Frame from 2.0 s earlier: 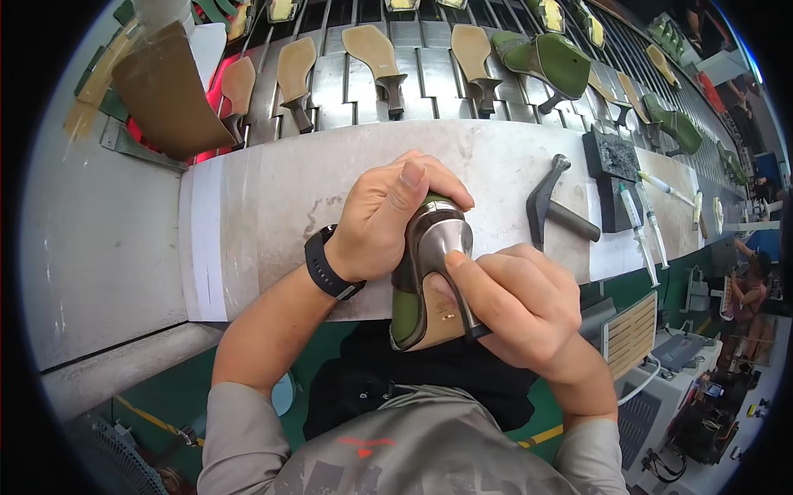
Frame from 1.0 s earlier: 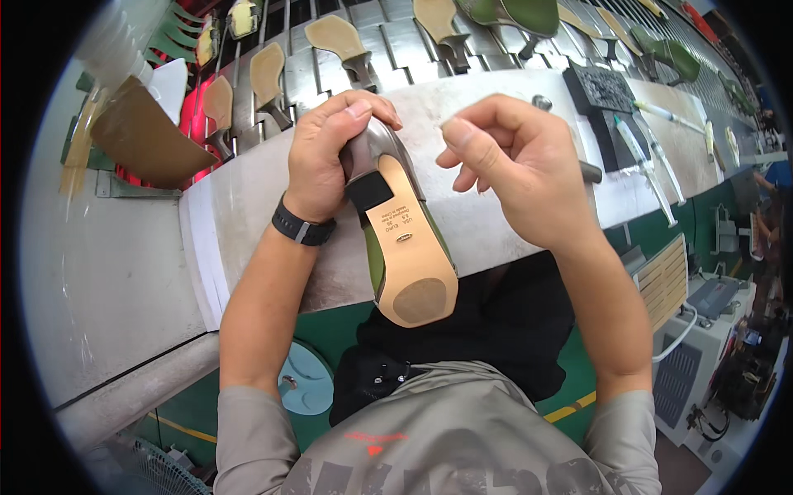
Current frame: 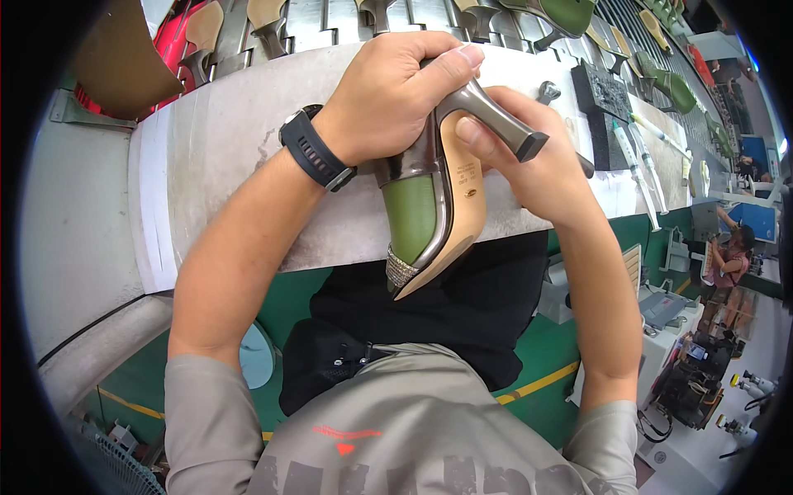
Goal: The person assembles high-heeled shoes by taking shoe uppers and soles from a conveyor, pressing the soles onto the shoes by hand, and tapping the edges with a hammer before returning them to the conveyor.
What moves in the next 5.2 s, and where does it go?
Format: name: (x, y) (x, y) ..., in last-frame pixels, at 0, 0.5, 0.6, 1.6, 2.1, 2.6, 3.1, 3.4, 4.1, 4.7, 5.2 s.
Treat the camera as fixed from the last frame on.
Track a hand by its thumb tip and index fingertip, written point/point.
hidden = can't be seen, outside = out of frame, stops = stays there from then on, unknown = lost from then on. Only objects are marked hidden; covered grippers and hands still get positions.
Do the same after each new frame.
green high-heeled shoe with metallic heel: (431, 192) (426, 187) (425, 190) (430, 187) (429, 167) (400, 182) (389, 183) (396, 167) (427, 177) (419, 167) (426, 168)
left hand: (470, 52)/(471, 76) (471, 51)/(463, 74) (470, 52)/(463, 71) (480, 59)/(462, 73) (431, 85)/(414, 45) (390, 240)/(380, 153) (395, 238)/(376, 167) (403, 233)/(382, 160) (401, 240)/(431, 160) (398, 242)/(431, 167) (405, 244)/(424, 162)
right hand: (452, 121)/(469, 122) (441, 134)/(446, 128) (445, 154)/(436, 139) (467, 144)/(460, 120) (435, 127)/(447, 87) (402, 212)/(412, 139) (388, 218)/(402, 146) (413, 196)/(425, 143) (434, 218)/(433, 138) (449, 214)/(437, 138) (433, 208)/(431, 145)

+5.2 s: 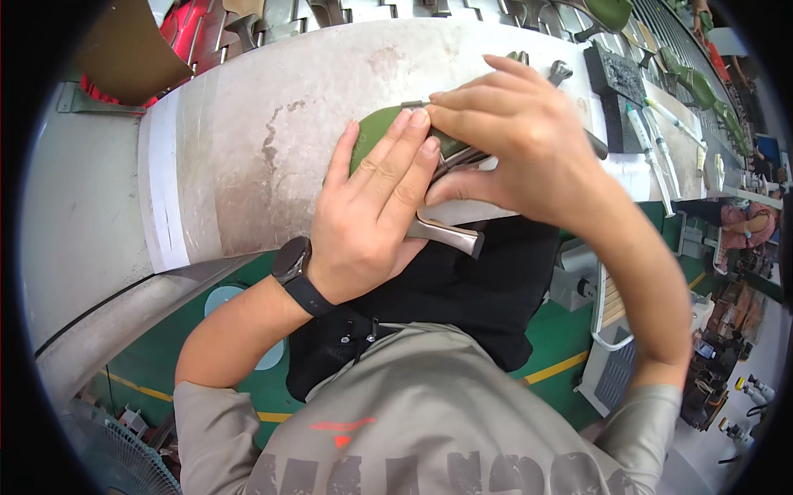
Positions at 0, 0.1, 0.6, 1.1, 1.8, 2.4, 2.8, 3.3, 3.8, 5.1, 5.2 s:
green high-heeled shoe with metallic heel: (436, 142) (440, 143) (449, 145) (455, 139) (473, 126) (468, 130) (470, 128) (481, 135) (480, 135) (463, 147) (464, 148)
cobbler's hammer: (585, 130) (585, 130) (585, 130) (557, 111) (640, 132) (614, 116) (607, 140) (597, 213) (541, 252) (496, 276) (492, 279)
left hand: (415, 221)/(434, 136) (420, 215)/(436, 128) (438, 182)/(447, 87) (431, 178)/(459, 87) (478, 130)/(475, 77) (475, 143)/(478, 78) (488, 136)/(484, 76) (478, 106)/(485, 68) (486, 104)/(484, 71) (454, 112)/(455, 101) (453, 112)/(455, 101)
right hand: (443, 184)/(441, 118) (445, 182)/(437, 108) (471, 171)/(478, 85) (543, 112)/(569, 76) (610, 124)/(601, 94) (576, 106)/(560, 92) (589, 146)/(566, 115) (541, 197)/(548, 153) (491, 233)/(519, 190) (450, 254)/(469, 213) (446, 256)/(465, 215)

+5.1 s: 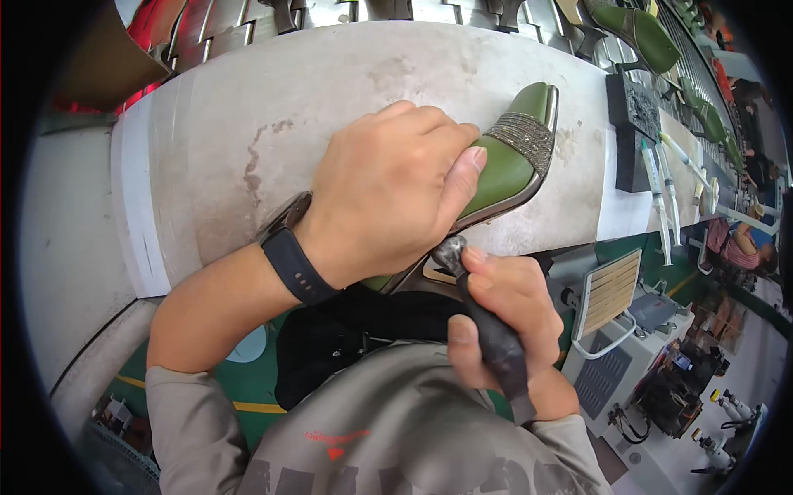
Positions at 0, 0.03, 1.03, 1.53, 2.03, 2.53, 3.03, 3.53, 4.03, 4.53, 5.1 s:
green high-heeled shoe with metallic heel: (471, 192) (471, 192) (466, 165) (515, 180) (485, 270) (389, 193) (390, 197) (395, 203) (396, 199) (392, 200) (388, 181)
cobbler's hammer: (493, 334) (489, 338) (582, 114) (669, 371) (699, 333) (494, 361) (546, 317) (543, 376) (498, 402) (563, 298) (533, 193)
left hand: (465, 152)/(467, 135) (465, 152)/(466, 134) (496, 191)/(514, 83) (623, 252)/(709, 152) (567, 329)/(667, 293) (449, 281)/(434, 262) (436, 278)/(441, 267) (438, 277)/(445, 265) (444, 275)/(445, 262) (433, 285)/(438, 280) (439, 299)/(445, 299)
right hand: (448, 307)/(473, 274) (444, 309)/(470, 277) (576, 80)/(562, 77) (682, 434)/(712, 353) (715, 420)/(700, 335) (465, 360)/(474, 335) (507, 332)/(514, 296) (481, 368)/(486, 339) (452, 400)/(456, 376) (528, 302)/(520, 264) (472, 156)/(457, 135)

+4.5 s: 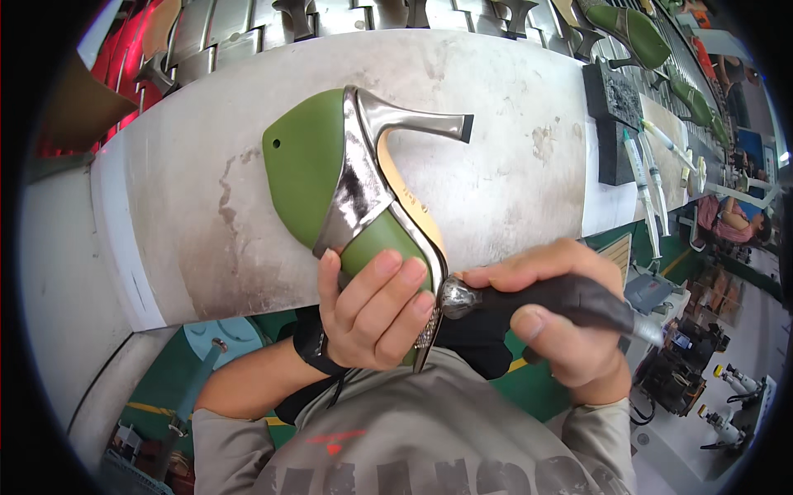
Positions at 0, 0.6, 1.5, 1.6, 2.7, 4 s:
green high-heeled shoe with metallic heel: (372, 217) (365, 194) (364, 200) (364, 199) (331, 117) outside
cobbler's hammer: (551, 301) (513, 194) (523, 185) (523, 185) (559, 131) (559, 131)
left hand: (421, 295)/(424, 292) (428, 309)/(433, 310) (435, 297)/(441, 297) (436, 300)/(442, 300) (150, 191)/(214, 112) (404, 177)/(385, 132)
right hand: (514, 311)/(504, 274) (446, 173)/(432, 148) (526, 126)/(494, 147) (533, 125)/(501, 141) (496, 81)/(396, 55) (649, 60)/(652, 56)

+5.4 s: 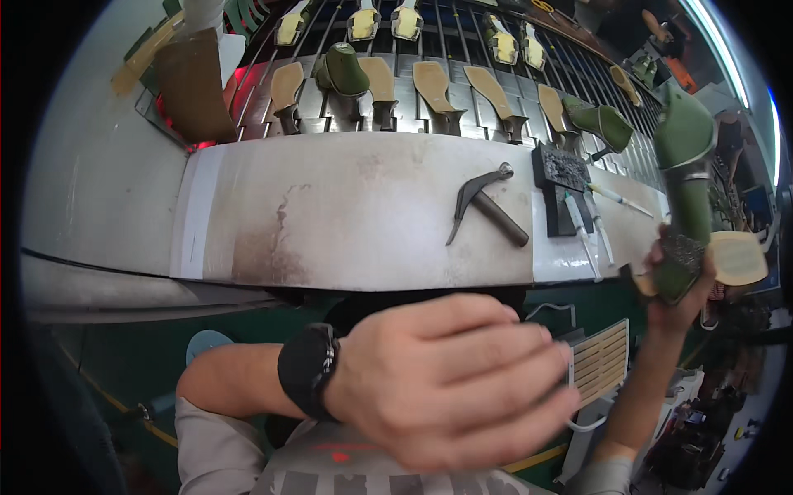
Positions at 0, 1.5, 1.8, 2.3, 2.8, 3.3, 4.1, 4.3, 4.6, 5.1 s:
green shoe upper on last: (685, 192) (287, 186) (285, 184) (318, 169) (358, 193) (311, 226) (311, 244) (333, 255) (378, 252) (396, 233)
tan sole with heel: (719, 262) (435, 195) (435, 195) (450, 216) (472, 298) (373, 289) (382, 310) (402, 291) (433, 286) (467, 246)
left hand: (527, 374)/(558, 367) (290, 207)/(286, 146) (295, 213)/(291, 157) (293, 161)/(329, 121) (304, 158)/(353, 101) (314, 264)/(391, 163) (359, 289)/(400, 191) (395, 291)/(422, 186) (392, 222)/(457, 163) (424, 145)/(475, 119)
right hand: (709, 245)/(679, 220) (489, 188)/(464, 183) (438, 219)/(427, 251) (449, 279)/(458, 264) (451, 313)/(432, 308) (381, 327)/(365, 318) (376, 337)/(372, 351) (405, 330)/(390, 337) (443, 316)/(409, 306) (489, 256)/(440, 245)

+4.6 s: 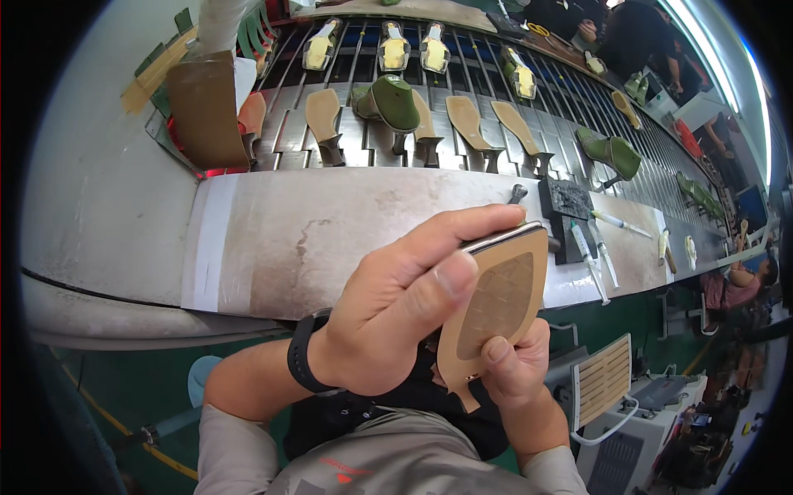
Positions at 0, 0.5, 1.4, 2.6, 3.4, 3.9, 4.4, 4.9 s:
green shoe upper on last: (452, 291) (454, 271) (411, 313) (399, 267) (414, 241) (430, 256) (441, 306) (408, 278)
tan sole with heel: (489, 316) (508, 278) (426, 364) (358, 304) (454, 240) (473, 259) (455, 285) (432, 285)
left hand: (480, 268)/(504, 209) (491, 198)/(514, 167) (406, 334)/(385, 301) (346, 196)/(340, 188) (465, 118)/(476, 119) (519, 141)/(530, 143) (349, 201)/(403, 215) (418, 171)/(456, 220)
right hand: (491, 339)/(454, 333) (524, 284)/(475, 277) (419, 384)/(424, 390) (387, 345)/(405, 346) (475, 246)/(451, 267) (500, 217)/(509, 191) (525, 327)/(514, 304) (456, 267)/(454, 225)

